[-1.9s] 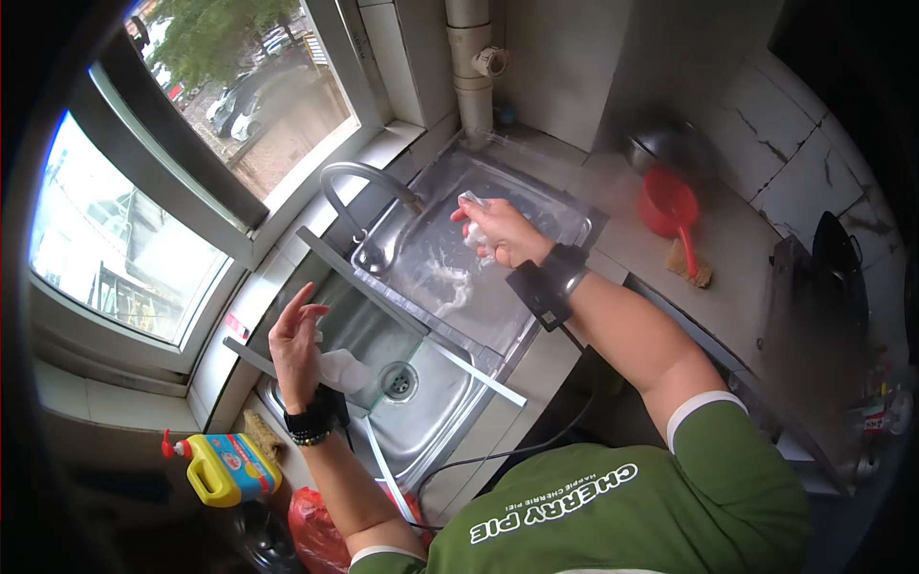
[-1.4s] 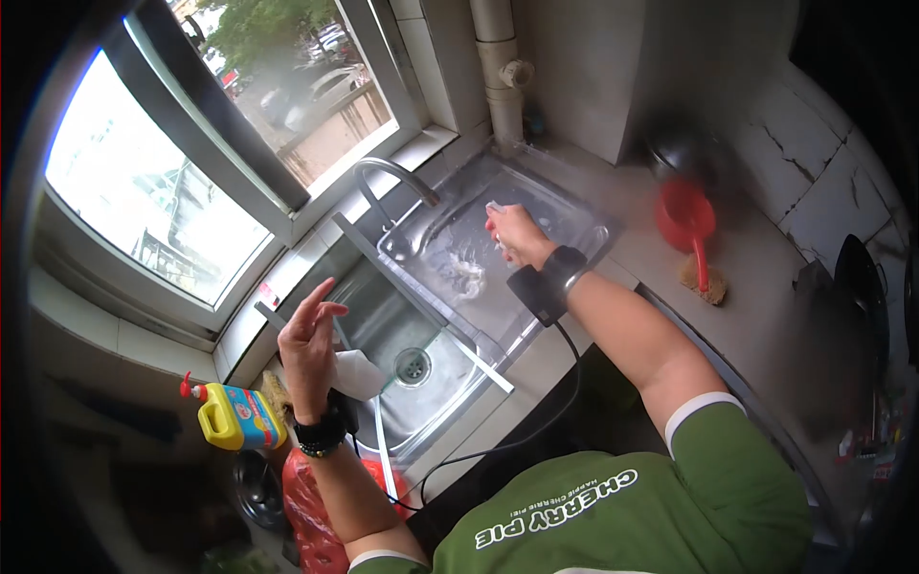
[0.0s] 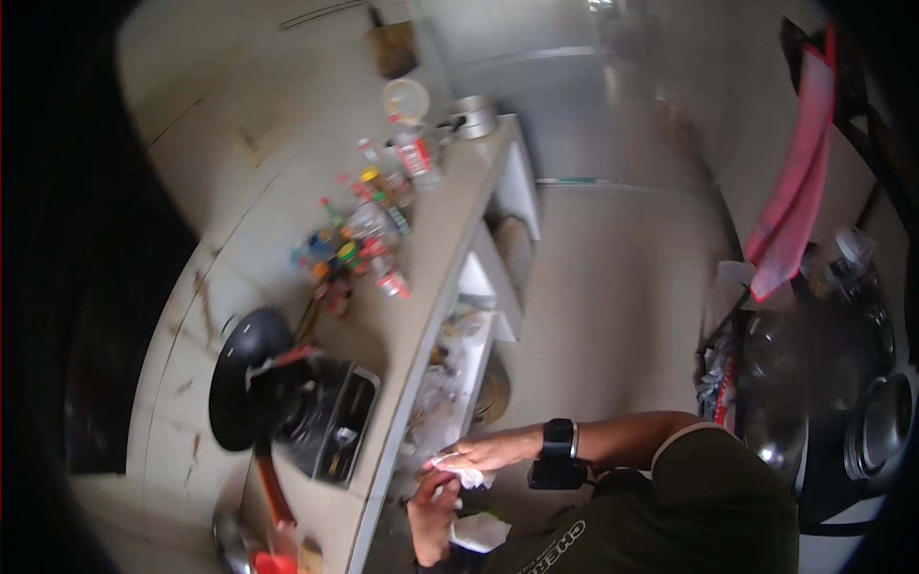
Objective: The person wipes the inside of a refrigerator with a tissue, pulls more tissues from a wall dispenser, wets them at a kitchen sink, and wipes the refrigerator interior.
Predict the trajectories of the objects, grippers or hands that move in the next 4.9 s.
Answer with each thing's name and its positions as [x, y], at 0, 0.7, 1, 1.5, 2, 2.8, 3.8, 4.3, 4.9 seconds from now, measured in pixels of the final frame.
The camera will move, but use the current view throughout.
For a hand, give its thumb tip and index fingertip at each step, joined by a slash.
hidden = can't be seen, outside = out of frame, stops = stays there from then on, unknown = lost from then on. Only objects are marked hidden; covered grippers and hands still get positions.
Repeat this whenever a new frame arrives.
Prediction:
damp crumpled white tissue: [462, 471] [606, 187] [628, 142] [652, 98] [664, 77] [645, 58] [553, 34] [497, 11] outside
dry white tissue: [480, 532] [593, 208] [614, 158] [646, 106] [656, 80] [635, 64] [564, 33] [545, 21] [545, 18]
left hand: [455, 485]/[453, 480] [598, 184]/[597, 189] [614, 137]/[615, 141] [647, 95]/[647, 96] [656, 72]/[657, 74] [629, 58]/[630, 60] [556, 29]/[555, 30] [544, 17]/[543, 15] [542, 17]/[546, 15]
right hand: [439, 468]/[428, 471] [608, 171]/[603, 183] [638, 130]/[632, 141] [661, 95]/[654, 100] [673, 75]/[669, 80] [648, 55]/[644, 58] [552, 32]/[549, 35] [495, 9]/[494, 8] outside

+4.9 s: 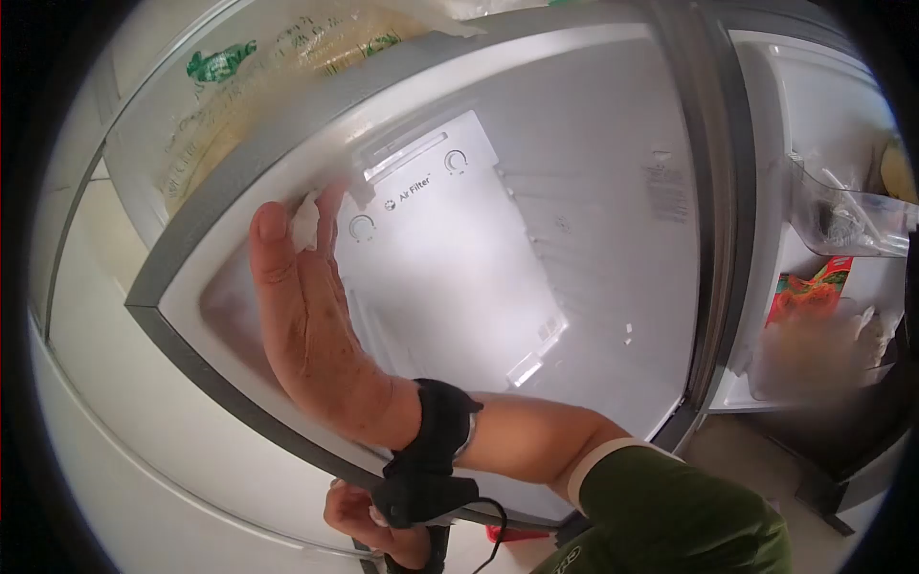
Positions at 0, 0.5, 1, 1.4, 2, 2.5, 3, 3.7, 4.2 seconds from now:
damp crumpled white tissue: [313, 215] [495, 102] [451, 29] [539, 81] [389, 160] [304, 226] [288, 252] [259, 359] [392, 197]
dry white tissue: [379, 514] [415, 524] [428, 530] [423, 518] hidden hidden [396, 512] [403, 507] [430, 508]
right hand: [257, 243]/[327, 162] [584, 47]/[482, 55] [351, 144]/[459, 36] [569, 77]/[543, 64] [477, 106]/[442, 100] [308, 211]/[309, 201] [282, 272]/[272, 250] [299, 383]/[240, 334] [387, 206]/[388, 196]

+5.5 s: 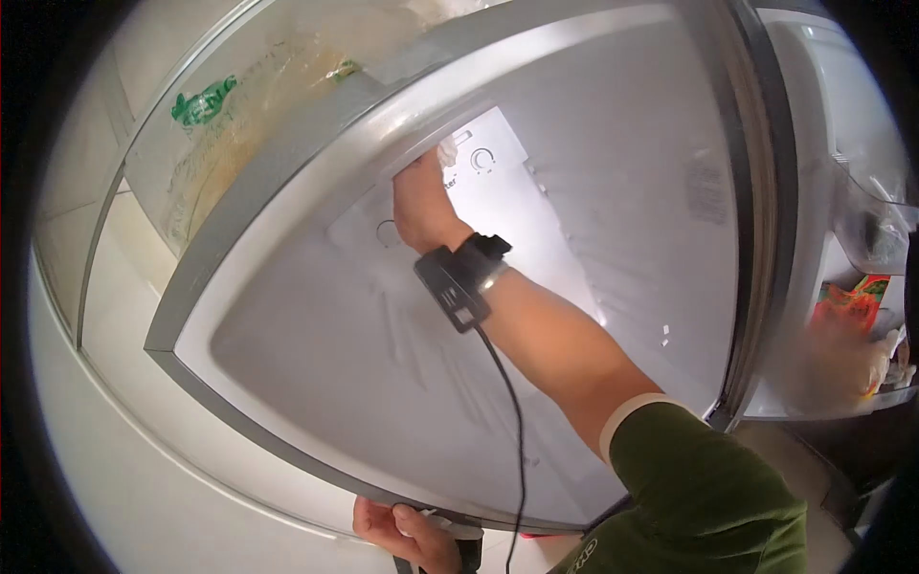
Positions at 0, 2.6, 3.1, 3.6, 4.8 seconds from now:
damp crumpled white tissue: [445, 152] [388, 234] [474, 204] [537, 411] [513, 154]
dry white tissue: [448, 527] hidden [443, 514] [508, 539] hidden
left hand: [398, 510]/[361, 488] [400, 515]/[368, 502] [399, 504]/[367, 487] [500, 510]/[468, 466] [489, 565]/[485, 539]
right hand: [388, 161]/[392, 133] [397, 213]/[388, 199] [486, 186]/[465, 192] [533, 381]/[515, 396] [513, 166]/[513, 160]

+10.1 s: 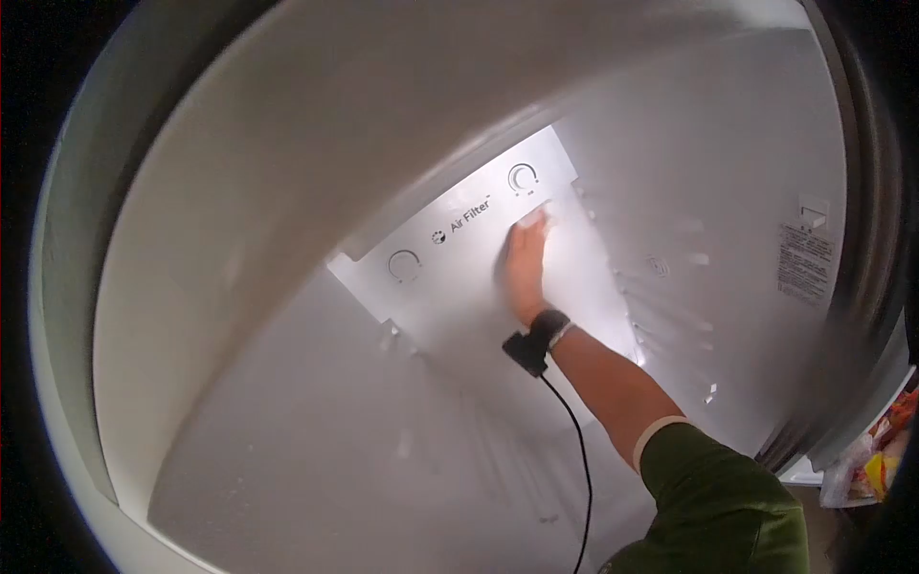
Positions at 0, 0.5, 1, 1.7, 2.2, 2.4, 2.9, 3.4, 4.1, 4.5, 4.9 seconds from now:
damp crumpled white tissue: hidden hidden hidden [400, 378] [428, 440] [432, 482] [509, 520] [564, 555] [576, 541] [400, 292] [357, 271]

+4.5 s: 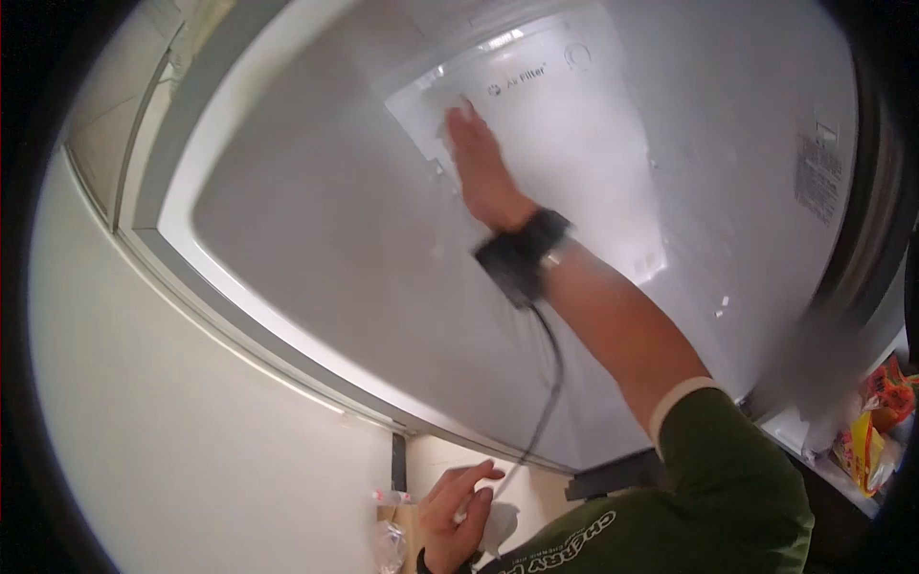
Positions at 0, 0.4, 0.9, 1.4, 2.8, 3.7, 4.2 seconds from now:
damp crumpled white tissue: [457, 115] [414, 107] [371, 107] [348, 340] [485, 370] [472, 204] [490, 330]
dry white tissue: [495, 522] [442, 536] [418, 539] [427, 518] [435, 512] [447, 499] [445, 495]
left hand: [488, 487]/[491, 464] [422, 515]/[420, 496] [392, 518]/[392, 505] [407, 488]/[408, 471] [415, 477]/[419, 465] [425, 462]/[426, 449] [424, 457]/[429, 454]
right hand: [453, 128]/[451, 123] [412, 110]/[422, 108] [368, 134]/[364, 119] [364, 427]/[313, 366] [485, 442]/[463, 390] [473, 227]/[466, 210] [500, 368]/[487, 333]

